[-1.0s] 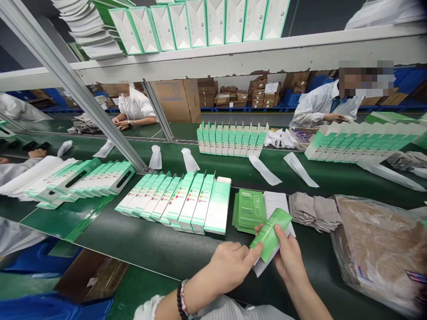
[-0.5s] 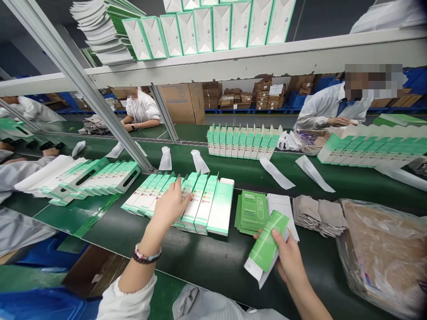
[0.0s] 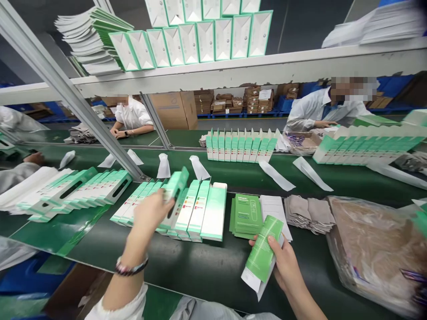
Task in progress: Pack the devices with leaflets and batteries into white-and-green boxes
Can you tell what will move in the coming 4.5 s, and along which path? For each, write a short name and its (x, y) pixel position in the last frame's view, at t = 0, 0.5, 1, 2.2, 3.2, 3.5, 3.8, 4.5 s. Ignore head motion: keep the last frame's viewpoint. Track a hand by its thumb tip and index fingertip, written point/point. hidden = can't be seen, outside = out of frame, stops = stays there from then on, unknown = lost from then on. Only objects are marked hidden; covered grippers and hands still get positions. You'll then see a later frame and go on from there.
device wrapped in green and white leaflets: (264, 253) (265, 282) (313, 243) (267, 265) hidden hidden (279, 260) hidden
white-and-green box: (171, 199) (253, 254) (258, 262) (265, 267) hidden hidden (276, 261) (316, 293)
pack of blue batteries: hidden hidden hidden hidden hidden hidden (378, 253) (316, 273)
left hand: (171, 198)/(164, 195) (262, 291)/(245, 248) (259, 271)/(260, 245) (280, 283)/(280, 254) unknown
right hand: (269, 233)/(266, 228) (266, 253)/(268, 239) (331, 229)/(324, 222) (286, 285)/(266, 269) (352, 255)/(347, 252) (347, 255)/(353, 252) (378, 245)/(389, 253) (329, 272)/(345, 251)

